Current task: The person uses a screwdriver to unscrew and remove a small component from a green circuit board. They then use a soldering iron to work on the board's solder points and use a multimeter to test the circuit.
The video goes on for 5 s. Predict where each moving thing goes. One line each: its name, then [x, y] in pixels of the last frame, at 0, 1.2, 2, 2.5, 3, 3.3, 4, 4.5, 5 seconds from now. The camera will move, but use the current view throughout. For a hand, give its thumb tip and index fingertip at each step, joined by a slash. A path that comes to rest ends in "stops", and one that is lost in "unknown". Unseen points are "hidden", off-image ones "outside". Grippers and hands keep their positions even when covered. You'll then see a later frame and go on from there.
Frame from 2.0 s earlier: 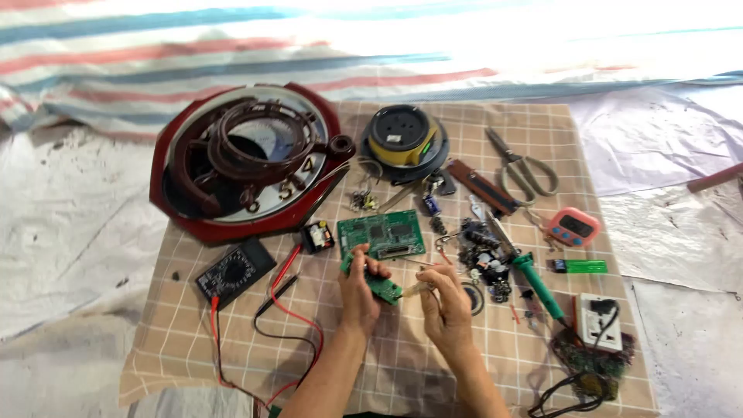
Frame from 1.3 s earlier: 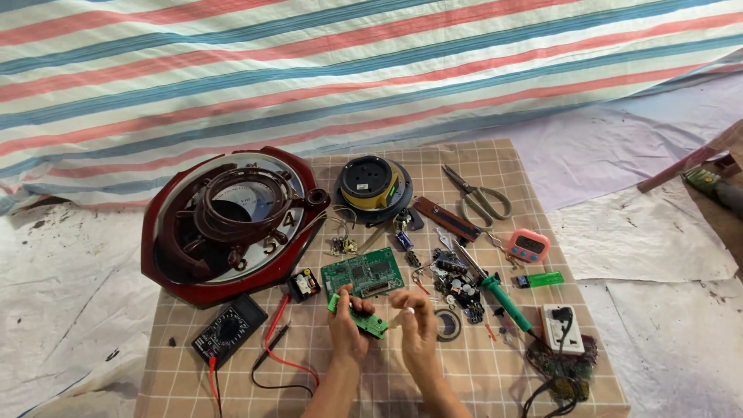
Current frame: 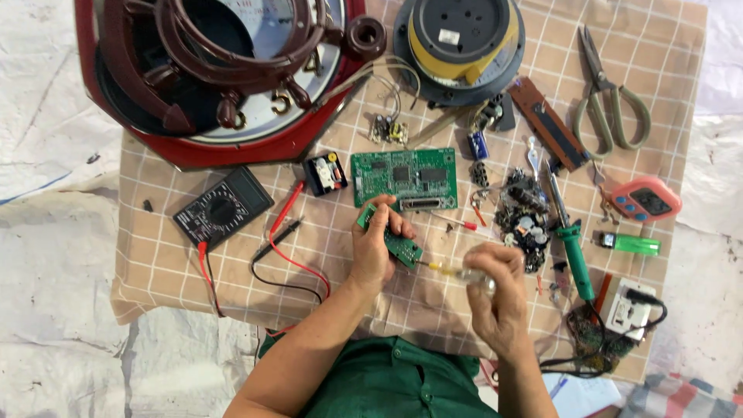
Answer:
small narrow green circuit board: [390, 238] [390, 238] [385, 237] [385, 238] [385, 240] [384, 240] [404, 247] stops
screwdriver with clear and yellow handle: [457, 273] [455, 281] hidden hidden hidden hidden [449, 278] [439, 272] [433, 274]
left hand: [384, 205]/[392, 202] [383, 205]/[389, 202] [376, 206]/[385, 205] [374, 206]/[385, 205] [376, 208]/[385, 208] [376, 209]/[387, 207] [396, 215]/[416, 210] stops
right hand: [472, 280]/[465, 261] [482, 291]/[479, 285] [414, 260]/[418, 253] [420, 266]/[414, 256] [417, 262]/[415, 263] [457, 242]/[456, 222] [482, 307]/[479, 312] [470, 300]/[466, 301] [456, 293]/[449, 293]

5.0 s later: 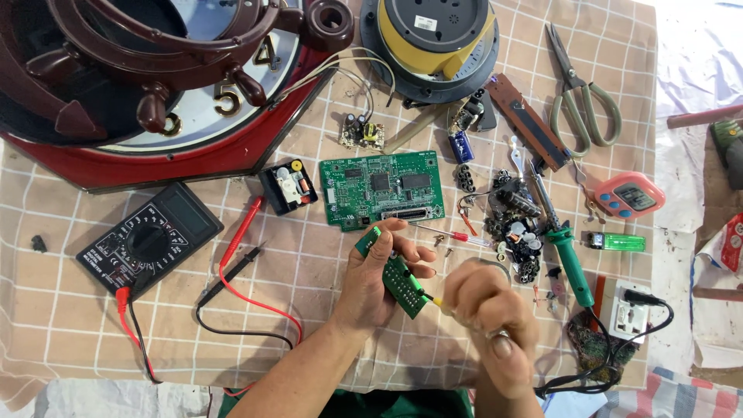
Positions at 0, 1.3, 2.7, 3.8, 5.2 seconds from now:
screwdriver with clear and yellow handle: [455, 311] [465, 309] [467, 308] [470, 308] [470, 300]
right hand: [494, 337]/[478, 334] [496, 336]/[501, 326] [508, 336]/[511, 333] [507, 337]/[508, 326] [506, 316]/[505, 316]

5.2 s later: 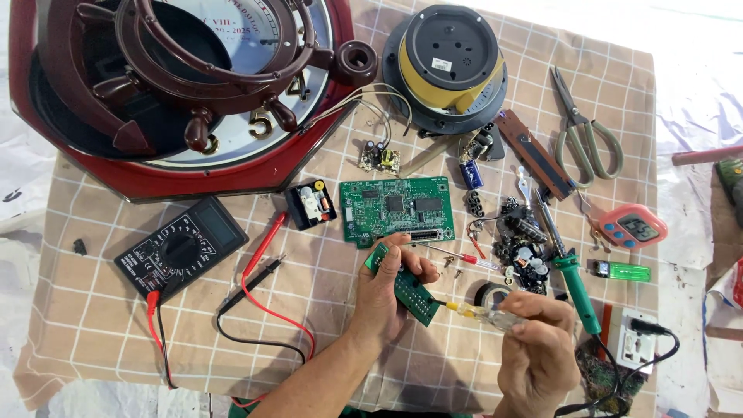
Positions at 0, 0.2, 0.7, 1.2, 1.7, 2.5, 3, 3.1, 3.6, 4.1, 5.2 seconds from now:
screwdriver with clear and yellow handle: [478, 313] [480, 313] [480, 313] [479, 317] [475, 308] [472, 306] [472, 306] [469, 306] [457, 309] [445, 301] [471, 317]
left hand: [395, 249]/[406, 241] [394, 250]/[405, 242] [395, 250]/[407, 242] [397, 250]/[408, 244] [400, 252]/[411, 244] [399, 253]/[413, 245] [398, 252]/[413, 244] [398, 253]/[413, 244] [399, 252]/[419, 253] [400, 254]/[419, 248] [394, 252]/[412, 247]
right hand: [512, 329]/[512, 330] [521, 324]/[514, 329] [514, 335]/[509, 328] [501, 338]/[493, 333] [504, 331]/[500, 327] [508, 325]/[506, 329] [503, 323]/[497, 329] [493, 325]/[487, 334] [490, 336]/[478, 357] [496, 335]/[479, 319] [486, 331]/[485, 330]

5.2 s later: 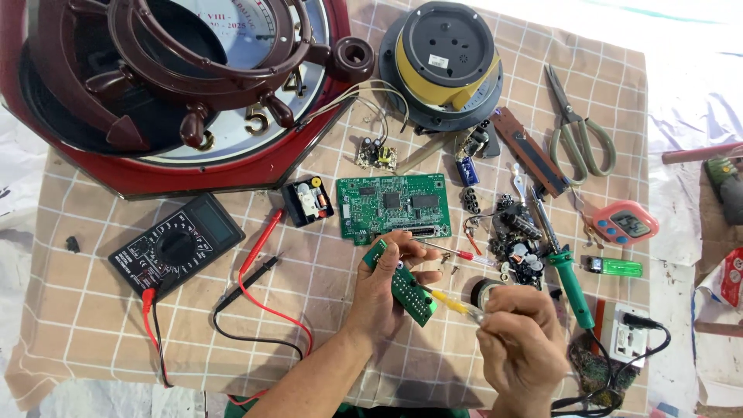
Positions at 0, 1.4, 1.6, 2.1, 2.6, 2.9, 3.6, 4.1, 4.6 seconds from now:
small narrow green circuit board: [399, 283] [444, 309] [455, 310] [455, 310] [427, 311] [435, 314] [427, 321] [427, 319] [423, 314]
screwdriver with clear and yellow handle: [469, 310] hidden hidden [443, 318] [428, 294] [447, 311] [441, 311] [447, 320] [459, 321]
left hand: [392, 247]/[409, 242] [414, 306]/[421, 289] [433, 314]/[442, 297] [459, 340]/[466, 331] [452, 309]/[459, 306] [475, 320]/[475, 316] [468, 318]/[458, 291] [473, 320]/[469, 319] [477, 331]/[473, 318]
right hand: [484, 324]/[482, 323] [462, 351]/[471, 309] [550, 356]/[547, 333] [487, 346]/[489, 311] [432, 345]/[444, 306] [438, 335]/[455, 308] [437, 353]/[454, 316] [428, 343]/[455, 315] [432, 346]/[447, 314]

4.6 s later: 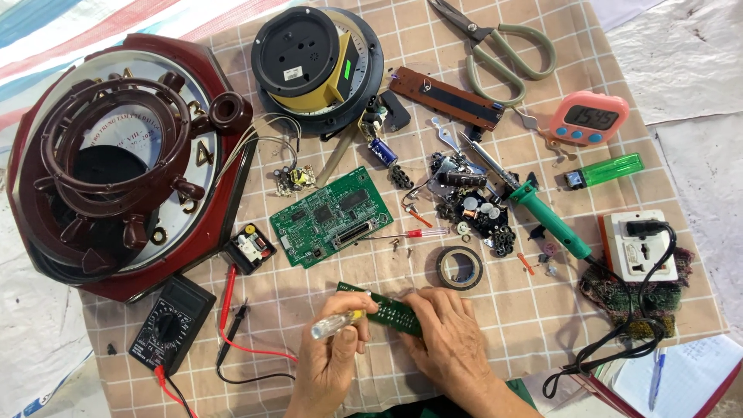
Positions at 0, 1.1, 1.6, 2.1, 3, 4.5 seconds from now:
screwdriver with clear and yellow handle: [340, 322] [345, 334] [346, 338] [343, 337] [358, 329] [373, 340]
left hand: [348, 329]/[372, 310] [362, 331]/[372, 321] [364, 332]/[369, 320] [360, 332]/[365, 320] [371, 333]/[381, 307] [404, 340]/[378, 321]

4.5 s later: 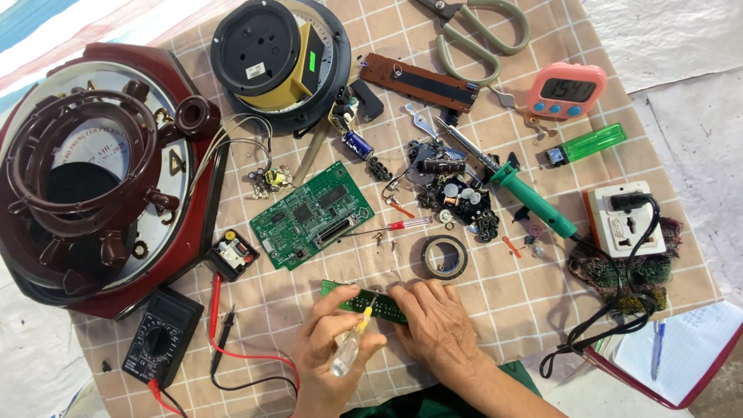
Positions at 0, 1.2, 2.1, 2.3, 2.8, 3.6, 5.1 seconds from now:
screwdriver with clear and yellow handle: [352, 340] [348, 325] [330, 324] [337, 321] [339, 311] [351, 339] [359, 349]
left hand: [384, 338]/[356, 320] [374, 326]/[367, 304] [353, 286]/[371, 307] [371, 319]/[325, 258] [350, 305]/[348, 313] [336, 358]/[376, 318] [360, 365]/[379, 330]

